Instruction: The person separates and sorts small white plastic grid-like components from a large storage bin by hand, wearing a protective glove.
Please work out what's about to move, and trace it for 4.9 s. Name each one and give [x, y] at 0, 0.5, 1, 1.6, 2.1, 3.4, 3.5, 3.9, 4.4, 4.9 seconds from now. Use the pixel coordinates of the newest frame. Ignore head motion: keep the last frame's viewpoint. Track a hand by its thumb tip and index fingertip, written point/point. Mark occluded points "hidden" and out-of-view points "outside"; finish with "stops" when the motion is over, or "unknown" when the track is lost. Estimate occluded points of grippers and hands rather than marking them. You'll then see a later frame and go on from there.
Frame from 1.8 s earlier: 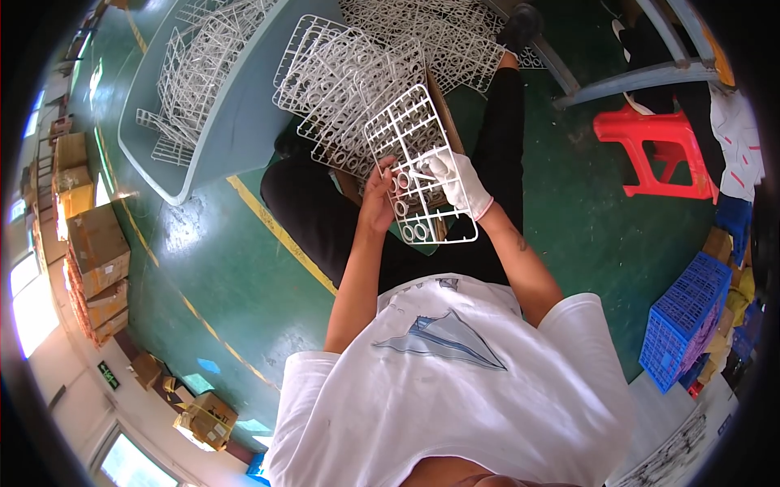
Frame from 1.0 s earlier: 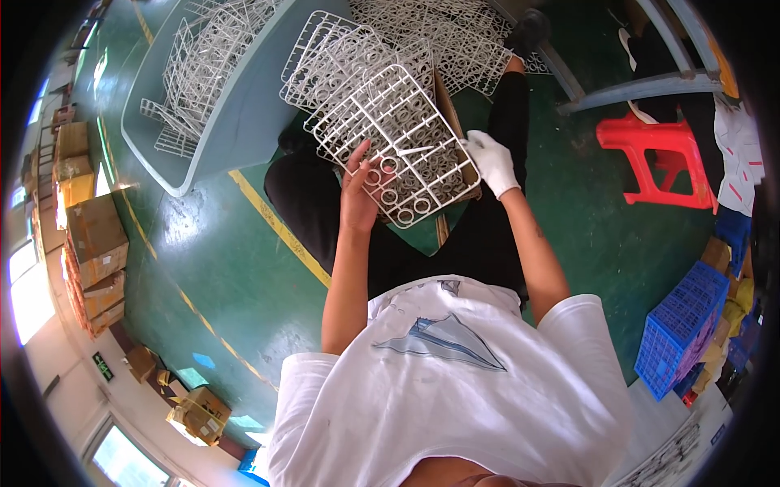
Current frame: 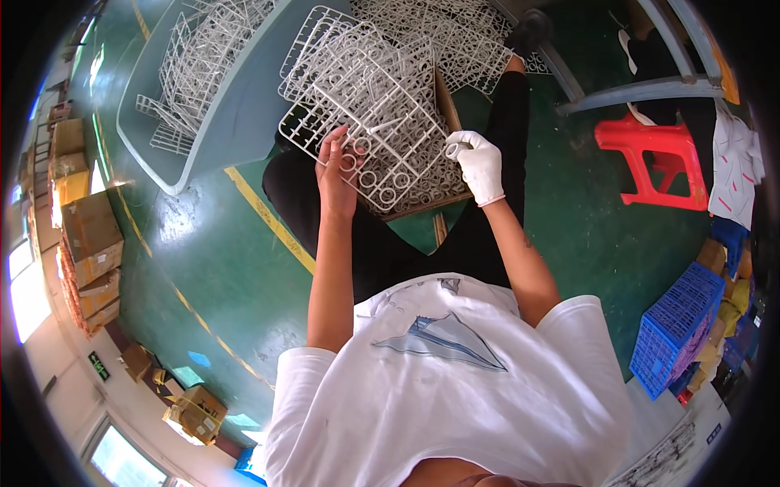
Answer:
white plastic grid frame with rings: [364, 130] [366, 130] [374, 136] [378, 137] [385, 145] [410, 150] [398, 141] [398, 138] [410, 146] [405, 143]
left hand: [336, 142]/[346, 130] [337, 143]/[346, 128] [334, 139]/[360, 133] [335, 139]/[359, 138] [348, 139]/[372, 144] [355, 139]/[384, 144] [343, 138]/[375, 138] [352, 143]/[372, 132] [343, 124]/[367, 113] [335, 122]/[361, 115]
right hand: [455, 151]/[448, 143] [452, 151]/[452, 141] [407, 195]/[413, 201] [391, 213]/[394, 212] [395, 211]/[397, 228] [404, 201]/[412, 220] [395, 208]/[402, 221] [380, 177]/[384, 175] [386, 188]/[390, 187] [409, 172]/[407, 174]

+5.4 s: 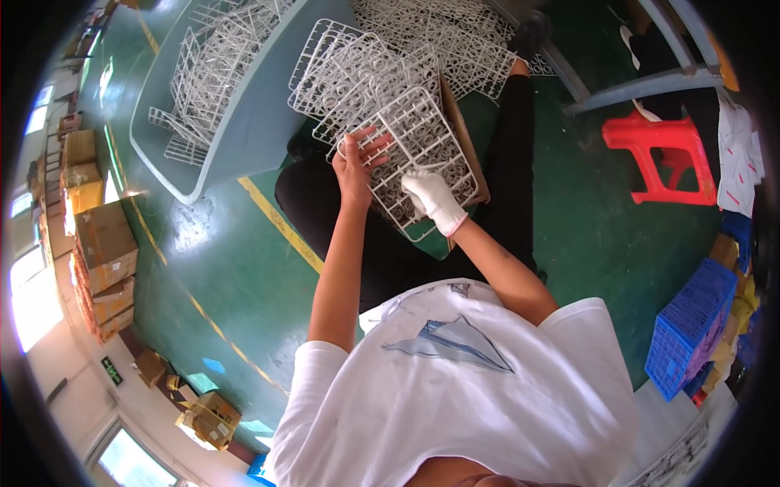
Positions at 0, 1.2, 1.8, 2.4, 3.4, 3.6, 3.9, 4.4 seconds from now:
white plastic grid frame with rings: [408, 161] [173, 26] hidden hidden hidden hidden hidden hidden
white plastic grid frame with rings: hidden [389, 115] [389, 115] [390, 116] [392, 132] [403, 133] [409, 135] [388, 140]
left hand: [348, 134]/[371, 130] [151, 57]/[159, 57] [447, 181]/[453, 172] [356, 141]/[351, 121] [356, 155]/[348, 132] [368, 160]/[351, 134] [385, 163]/[384, 146] [367, 161]/[374, 153]
right hand: [405, 182]/[413, 195] [451, 171]/[455, 188] [451, 157]/[425, 181] [478, 161]/[450, 168] [426, 131]/[427, 128] [455, 107]/[441, 112] [465, 93]/[453, 101] [437, 151]/[435, 141]

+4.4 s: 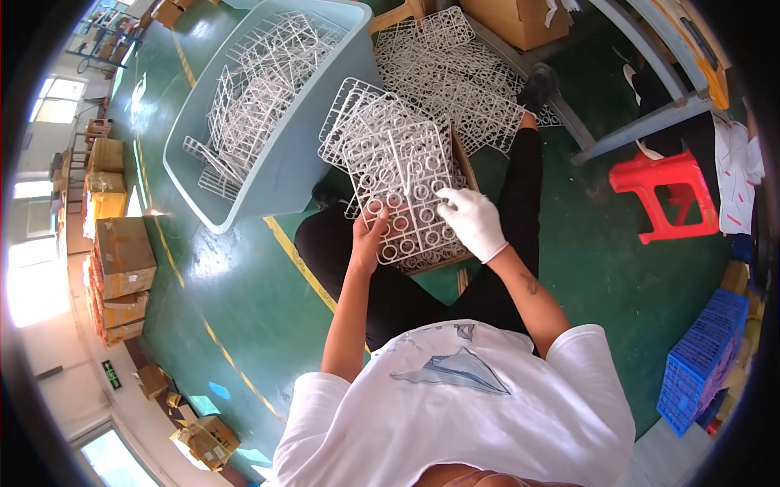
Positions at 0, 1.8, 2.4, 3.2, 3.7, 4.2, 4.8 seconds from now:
white plastic grid frame with rings: [405, 192] [412, 192] [424, 197] [409, 187] [413, 185] [401, 179] [402, 180]
left hand: [385, 212]/[391, 205] [386, 212]/[393, 208] [399, 217]/[406, 213] [386, 207]/[394, 204] [393, 207]/[401, 204] [382, 204]/[390, 202] [379, 204]/[386, 203]
right hand: [447, 205]/[446, 195] [452, 171]/[449, 185] [445, 176]/[458, 194] [425, 214]/[427, 222] [431, 214]/[429, 217] [448, 227]/[449, 238] [455, 210]/[450, 227]

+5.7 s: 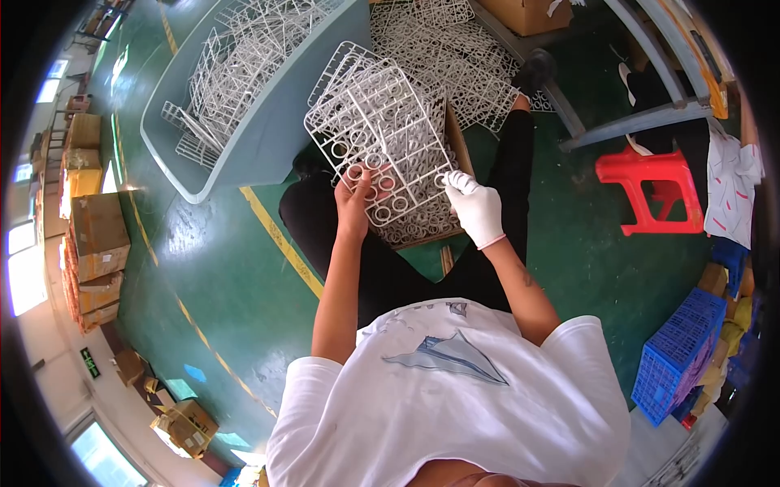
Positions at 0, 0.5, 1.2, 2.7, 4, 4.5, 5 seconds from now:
white plastic grid frame with rings: [383, 145] [382, 151] [383, 148] [440, 163] [406, 166] [392, 154] [409, 163]
left hand: [366, 172]/[372, 169] [364, 172]/[370, 169] [364, 172]/[372, 162] [410, 201]/[412, 191] [401, 202]/[401, 191] [386, 183]/[388, 172] [405, 189]/[405, 180]
right hand: [446, 186]/[446, 180] [445, 182]/[442, 189] [431, 199]/[428, 204] [409, 217]/[412, 215] [431, 211]/[419, 197] [407, 223]/[412, 222] [420, 223]/[420, 224]

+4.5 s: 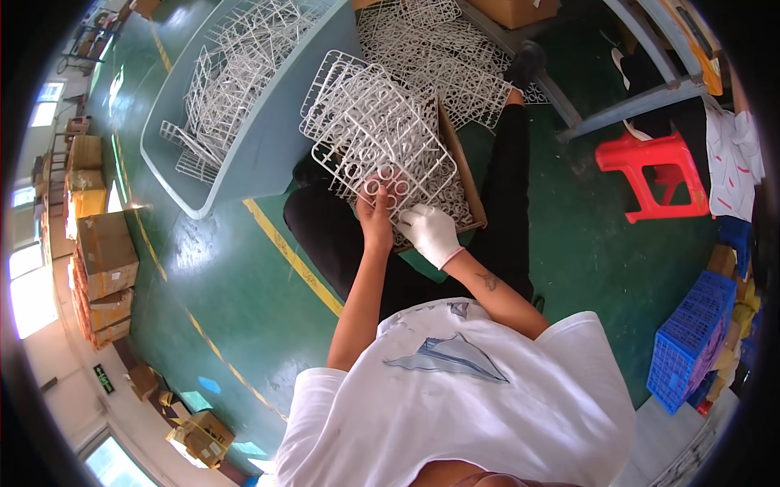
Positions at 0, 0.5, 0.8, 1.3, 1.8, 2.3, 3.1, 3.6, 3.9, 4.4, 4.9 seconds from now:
white plastic grid frame with rings: [384, 158] [402, 166] [385, 163] [397, 159] [396, 161] [403, 164] [403, 146] [386, 141] [399, 148] [388, 174] [380, 194]
left hand: [380, 187]/[382, 176] [399, 191]/[400, 183] [384, 192]/[384, 180] [375, 181]/[377, 169] [383, 187]/[381, 172] [382, 187]/[386, 176] [386, 180]/[387, 167] [382, 182]/[386, 170] [383, 188]/[389, 175] [370, 201]/[371, 182] [373, 210]/[372, 189]
right hand: [403, 225]/[409, 224] [417, 224]/[418, 225] [393, 217]/[392, 220] [415, 193]/[413, 196] [403, 193]/[403, 195] [409, 197]/[406, 204] [406, 192]/[408, 191] [402, 207]/[403, 201] [394, 213]/[400, 212] [396, 227]/[396, 229] [407, 222]/[401, 228]

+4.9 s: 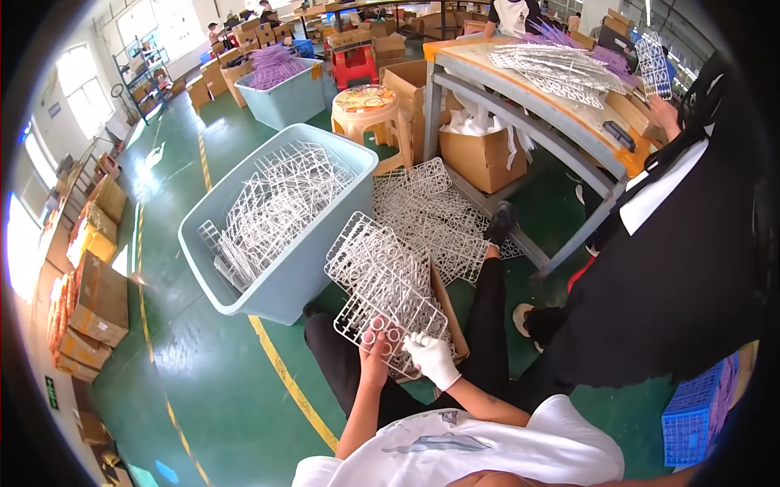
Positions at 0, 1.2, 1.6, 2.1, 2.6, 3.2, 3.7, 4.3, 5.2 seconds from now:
white plastic grid frame with rings: [390, 323] [411, 319] [399, 315] [398, 313] [401, 299] [405, 314] [389, 316] [402, 330] [407, 343]
left hand: [383, 335]/[383, 320] [403, 341]/[407, 327] [393, 333]/[398, 318] [385, 326]/[397, 319] [396, 323]/[398, 313] [385, 331]/[390, 327] [350, 318]/[374, 301] [368, 338]/[391, 330] [366, 327]/[391, 329]
right hand: [410, 343]/[406, 349] [412, 360]/[409, 368] [408, 336]/[409, 336] [407, 331]/[408, 327] [406, 328]/[407, 326] [417, 339]/[419, 350] [396, 325]/[393, 323] [396, 334]/[395, 339] [388, 341]/[391, 351]

